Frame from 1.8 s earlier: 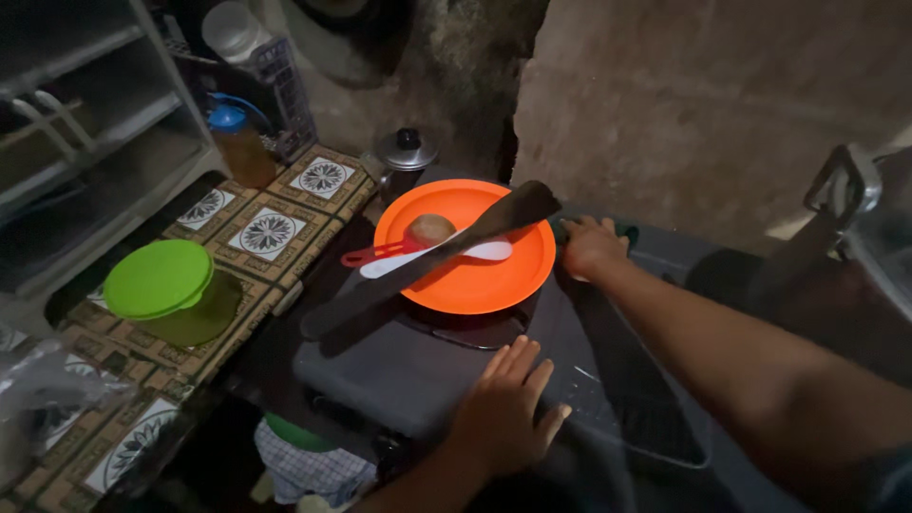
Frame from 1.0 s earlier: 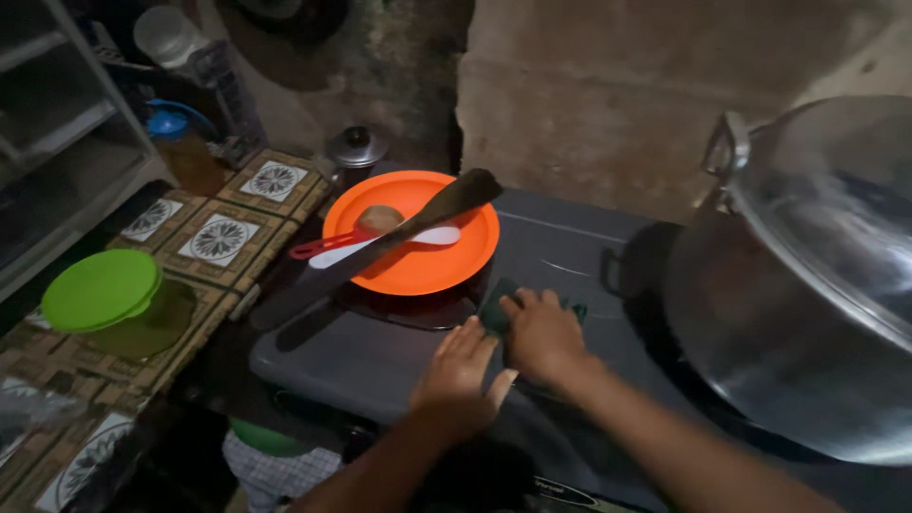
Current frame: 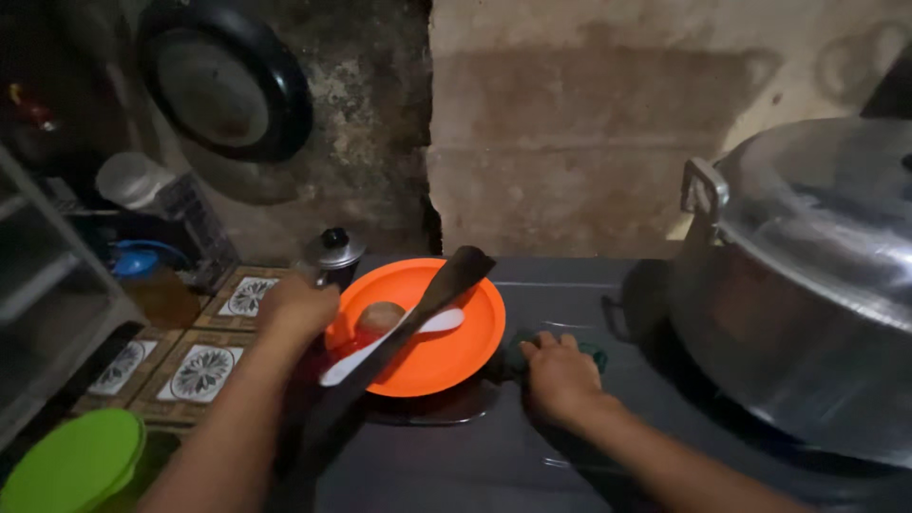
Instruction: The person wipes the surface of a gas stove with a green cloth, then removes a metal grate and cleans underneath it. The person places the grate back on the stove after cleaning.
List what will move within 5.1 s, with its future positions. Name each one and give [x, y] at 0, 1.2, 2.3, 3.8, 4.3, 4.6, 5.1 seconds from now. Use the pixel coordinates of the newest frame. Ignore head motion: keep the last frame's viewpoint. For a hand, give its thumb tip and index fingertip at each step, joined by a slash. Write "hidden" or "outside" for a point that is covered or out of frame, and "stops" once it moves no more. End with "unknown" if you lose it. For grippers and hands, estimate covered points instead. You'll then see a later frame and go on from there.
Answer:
green cloth: [556, 356] [524, 299] [412, 271] hidden hidden [519, 292] [522, 370]
orange plate with utensils: [415, 326] [331, 271] [207, 278] [230, 272] [306, 257] [360, 268] [390, 302]
left hand: [336, 293]/[321, 283] [257, 296]/[264, 295] [129, 314]/[135, 309] [172, 300]/[181, 295] [257, 277]/[260, 273] [320, 283]/[328, 276] [353, 314]/[362, 305]
right hand: [538, 385]/[525, 344] [529, 317]/[520, 294] [425, 270]/[416, 259] [394, 284]/[385, 270] [458, 274]/[463, 261] [525, 294]/[521, 287] [551, 394]/[521, 367]

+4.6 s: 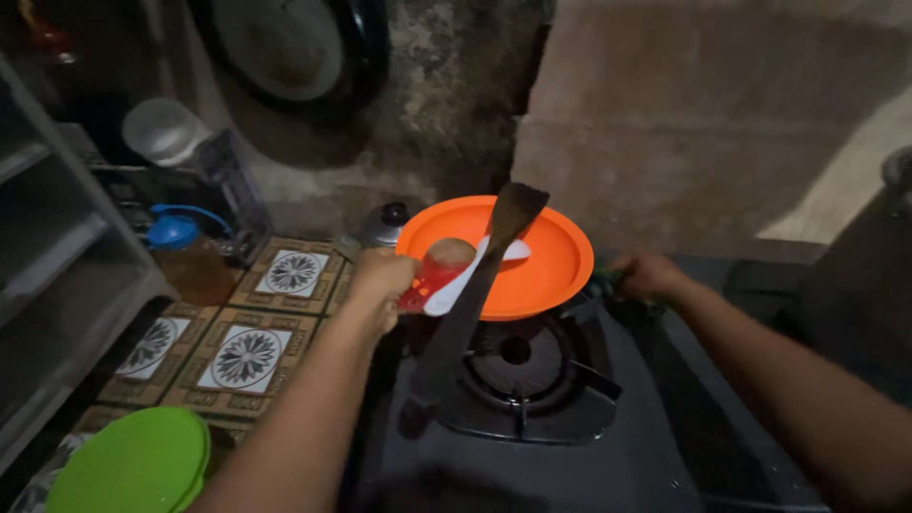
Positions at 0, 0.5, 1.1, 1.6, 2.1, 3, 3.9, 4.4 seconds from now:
green cloth: [610, 286] [647, 377] [650, 482] [527, 496] [442, 498] [430, 364] [443, 320] [410, 358]
orange plate with utensils: [494, 258] [544, 305] [555, 340] [556, 347] [556, 347] [553, 336] [696, 350] [678, 292]
left hand: [421, 269]/[427, 262] [463, 308]/[470, 297] [469, 332]/[470, 330] [376, 447]/[380, 427] [412, 488]/[401, 459] [434, 327]/[424, 311] [442, 298]/[433, 287] [412, 330]/[409, 317]
right hand: [619, 289]/[611, 282] [688, 410]/[648, 377] outside/[652, 489] outside outside [631, 382]/[609, 393] [780, 424]/[764, 423] [729, 346]/[718, 343]

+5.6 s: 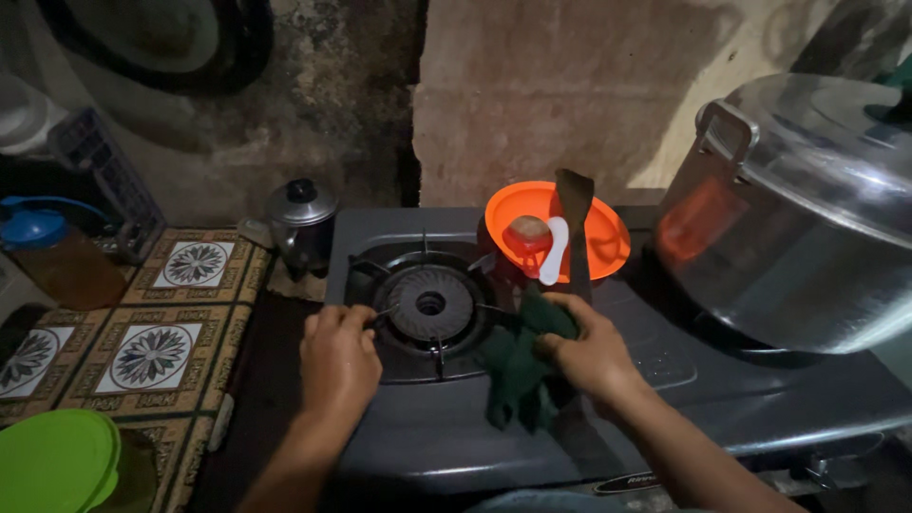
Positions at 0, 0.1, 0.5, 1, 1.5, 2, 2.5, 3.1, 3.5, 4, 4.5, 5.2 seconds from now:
green cloth: [524, 363] [542, 366] [501, 346] [510, 365] [515, 360] [523, 384] stops
orange plate with utensils: [557, 231] [557, 231] [557, 231] [557, 231] [557, 231] [557, 231] [565, 226] [536, 209] [360, 253] [51, 410] outside outside
left hand: [367, 332]/[367, 310] [361, 326]/[361, 313] [358, 327]/[360, 321] [357, 328]/[358, 322] [357, 330]/[358, 326] [436, 266]/[428, 256] [501, 230]/[504, 233] [450, 223]/[463, 222] [261, 297]/[269, 278] outside outside outside
right hand: [541, 342]/[540, 303] [560, 340]/[563, 298] [517, 386]/[480, 345] [473, 371]/[449, 343] [512, 398]/[476, 349] [617, 278]/[608, 290] [609, 261]/[603, 270] [590, 245]/[581, 247] [435, 271]/[429, 276] [203, 386]/[206, 381] [131, 451]/[132, 448] [204, 438]/[200, 416]

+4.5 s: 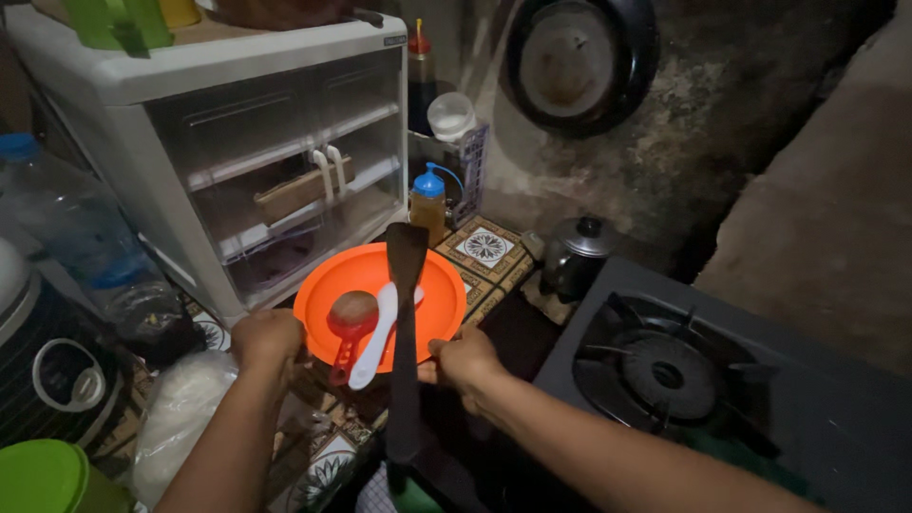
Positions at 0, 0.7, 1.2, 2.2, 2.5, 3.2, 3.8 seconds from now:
green cloth: [741, 463] [741, 463] outside outside outside outside outside
left hand: [290, 318]/[300, 323] [329, 269]/[307, 243] [611, 379]/[596, 340] [607, 392]/[589, 340] stops
right hand: [433, 339]/[431, 338] [474, 362]/[472, 346] [670, 489]/[701, 430] [698, 476]/[700, 431] [719, 493]/[696, 434] outside/[740, 453] [843, 507]/[836, 474]

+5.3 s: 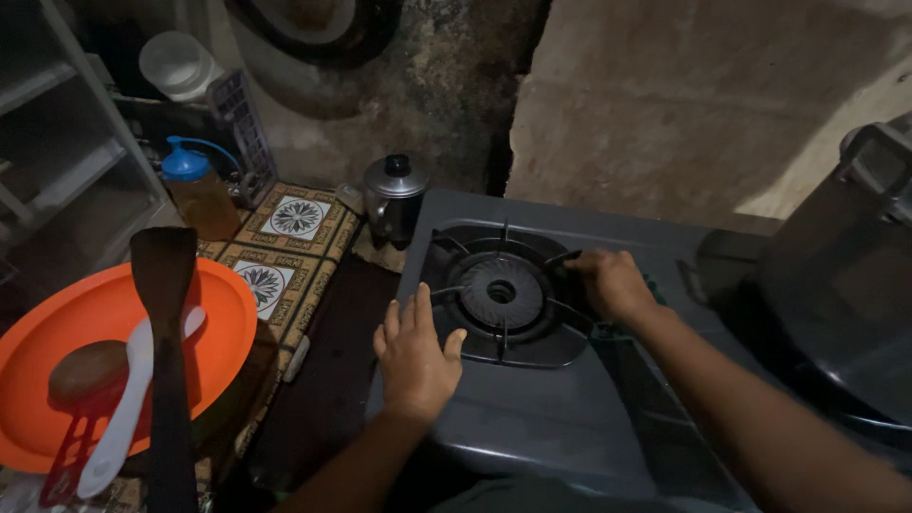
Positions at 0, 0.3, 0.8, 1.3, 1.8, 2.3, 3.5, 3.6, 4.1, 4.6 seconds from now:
green cloth: [623, 313] [625, 356] [619, 335] [524, 393] [472, 397] [479, 401] [475, 402] [480, 407] [467, 389] [484, 423]
left hand: [461, 335]/[418, 287] [462, 335]/[418, 286] [462, 335]/[419, 287] [426, 309]/[409, 284] [422, 335]/[413, 296] [427, 330]/[419, 295] [427, 337]/[419, 296] [425, 339]/[418, 296] [430, 335]/[417, 293] [421, 344]/[415, 295]
right hand: [596, 279]/[567, 263] [613, 318]/[585, 302] [609, 304]/[586, 288] [514, 325]/[484, 312] [456, 334]/[460, 330] [453, 338]/[459, 334] [457, 361]/[447, 337] [461, 368]/[447, 344] [453, 337]/[437, 301] [463, 370]/[448, 353]

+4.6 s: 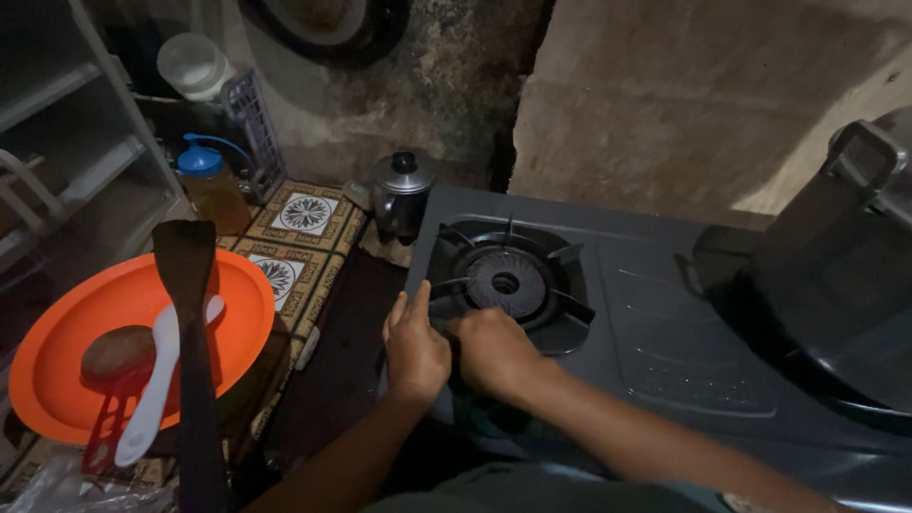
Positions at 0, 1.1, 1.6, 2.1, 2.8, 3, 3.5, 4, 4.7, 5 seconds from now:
green cloth: [487, 406] [526, 257] [530, 250] [484, 265] [498, 271] [499, 291] [492, 289] [514, 263] [514, 261] [506, 271]
left hand: [427, 332]/[422, 285] [464, 262]/[448, 241] [469, 264]/[447, 248] [477, 290]/[418, 226] [460, 290]/[418, 226] [456, 293]/[421, 226] [453, 294]/[421, 227] [454, 290]/[422, 227] [453, 290]/[424, 226] [462, 287]/[427, 229]
right hand: [468, 355]/[453, 340] [523, 215]/[494, 190] [535, 210]/[501, 188] [483, 242]/[444, 234] [447, 261]/[446, 254] [459, 265]/[443, 261] [447, 249]/[441, 244] [448, 251]/[449, 249] [450, 260]/[448, 253] [480, 238]/[470, 231]

